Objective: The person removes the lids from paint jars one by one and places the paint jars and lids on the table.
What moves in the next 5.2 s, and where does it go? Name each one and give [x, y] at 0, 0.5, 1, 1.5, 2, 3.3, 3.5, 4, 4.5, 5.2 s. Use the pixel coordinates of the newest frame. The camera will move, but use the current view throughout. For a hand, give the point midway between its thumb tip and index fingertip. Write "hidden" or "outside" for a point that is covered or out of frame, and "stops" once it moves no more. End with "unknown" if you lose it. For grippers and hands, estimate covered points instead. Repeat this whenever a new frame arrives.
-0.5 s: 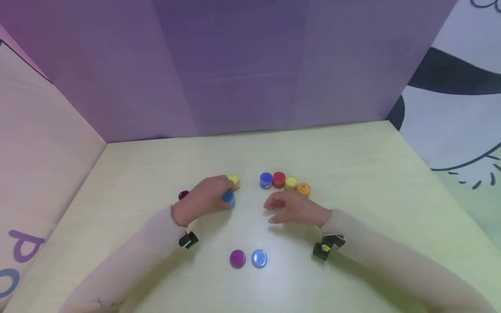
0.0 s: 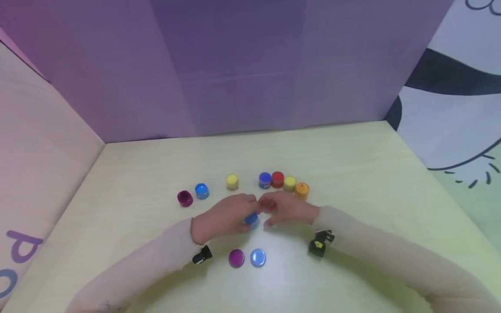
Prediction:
light blue jar lid: [251, 218] [257, 223] stops
right hand: [261, 215] [258, 217] [257, 220] stops

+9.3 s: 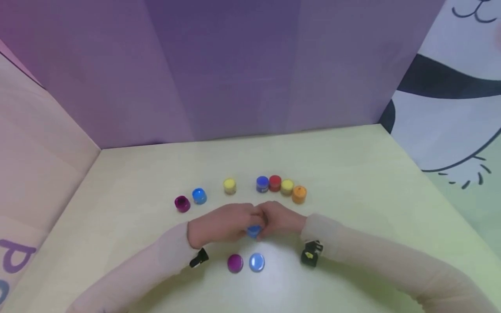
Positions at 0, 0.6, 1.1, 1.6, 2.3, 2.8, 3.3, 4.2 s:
light blue jar lid: [254, 230] [255, 229] [254, 225] [261, 236] [278, 268] [280, 269] [277, 265] [277, 265]
left hand: [260, 229] [261, 228] [260, 227] [264, 238] [279, 266] [281, 268] [265, 238] [264, 227]

